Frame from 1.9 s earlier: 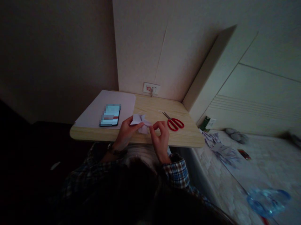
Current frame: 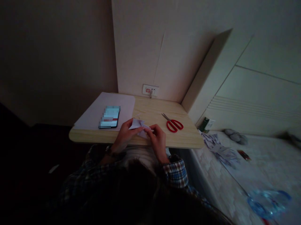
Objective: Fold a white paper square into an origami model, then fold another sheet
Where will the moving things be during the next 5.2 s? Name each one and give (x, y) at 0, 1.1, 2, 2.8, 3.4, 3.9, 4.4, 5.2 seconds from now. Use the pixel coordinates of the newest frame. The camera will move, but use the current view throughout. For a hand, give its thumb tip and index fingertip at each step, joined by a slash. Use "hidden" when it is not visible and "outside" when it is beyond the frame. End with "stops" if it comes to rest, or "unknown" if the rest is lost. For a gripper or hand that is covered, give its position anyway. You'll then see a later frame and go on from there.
folded white origami paper: (140, 126) (137, 124) (148, 123) (153, 123) stops
left hand: (145, 127)/(141, 124) (143, 125)/(140, 122) (147, 129)/(143, 126) (147, 131)/(146, 129) (146, 128)/(146, 128) (146, 128)/(144, 131) stops
right hand: (145, 128)/(147, 131) (146, 128)/(146, 130) (150, 128)/(150, 132) (151, 126)/(153, 131) (151, 127)/(153, 130) (150, 127)/(152, 131) (148, 127)/(149, 128) (149, 126)/(150, 130)

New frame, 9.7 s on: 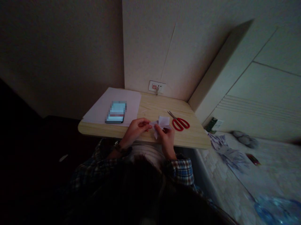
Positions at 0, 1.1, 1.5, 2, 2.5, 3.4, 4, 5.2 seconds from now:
folded white origami paper: (162, 123) (161, 123) (158, 121) (155, 122) (153, 122) (152, 121) stops
right hand: (155, 125)/(156, 124) (154, 125)/(154, 126) (155, 125)/(154, 125) (152, 126)/(153, 126) (151, 126)/(152, 129) (150, 127)/(153, 134) (152, 125)/(151, 132) (151, 127)/(152, 134)

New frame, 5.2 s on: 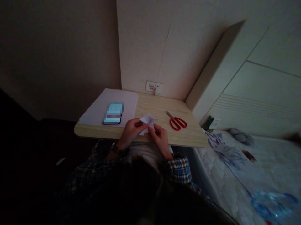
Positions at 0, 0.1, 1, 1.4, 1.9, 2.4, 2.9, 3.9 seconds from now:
right hand: (149, 127)/(150, 134) (149, 127)/(150, 135) (151, 126)/(151, 135) (150, 127)/(150, 135) (153, 126)/(152, 134) (152, 126)/(152, 134) (154, 126)/(151, 132) (155, 124)/(153, 130)

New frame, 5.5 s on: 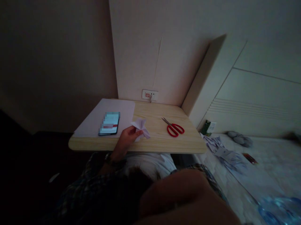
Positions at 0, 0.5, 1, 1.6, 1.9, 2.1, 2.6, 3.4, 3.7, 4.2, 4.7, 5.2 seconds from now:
folded white origami paper: (141, 128) (141, 127) (141, 128) (144, 133) (145, 132) (145, 132) (147, 131) (142, 127) (142, 127) (143, 126) (141, 126) (141, 127)
left hand: (145, 130)/(142, 130) (144, 128)/(142, 131) (144, 129)/(143, 129) (148, 134)/(147, 132) (148, 134)/(146, 134) (147, 133)/(144, 135) (147, 134)/(145, 133) (142, 129)/(135, 128) (141, 129)/(137, 127) (140, 128)/(142, 127) (141, 128)/(139, 125) (140, 128)/(139, 124)

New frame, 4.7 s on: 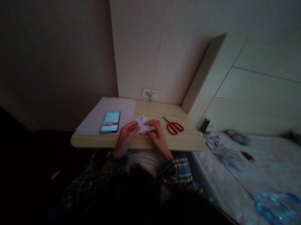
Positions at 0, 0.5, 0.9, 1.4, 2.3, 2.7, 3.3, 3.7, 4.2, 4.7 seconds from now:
folded white origami paper: (142, 124) (142, 125) (142, 124) (144, 126) (148, 124) (147, 124) (146, 125) (144, 122) stops
left hand: (142, 126)/(140, 124) (141, 126)/(140, 122) (141, 126)/(140, 123) (143, 129)/(140, 123) (146, 131)/(144, 126) (144, 130)/(143, 125) (143, 131)/(142, 127) (142, 129)/(140, 125) stops
right hand: (147, 132)/(145, 126) (144, 135)/(143, 127) (149, 136)/(145, 127) (150, 129)/(150, 126) (152, 127)/(152, 127) (152, 127)/(151, 128) (150, 127)/(150, 128) (148, 127)/(148, 126) (146, 131)/(144, 127) (147, 130)/(145, 127)

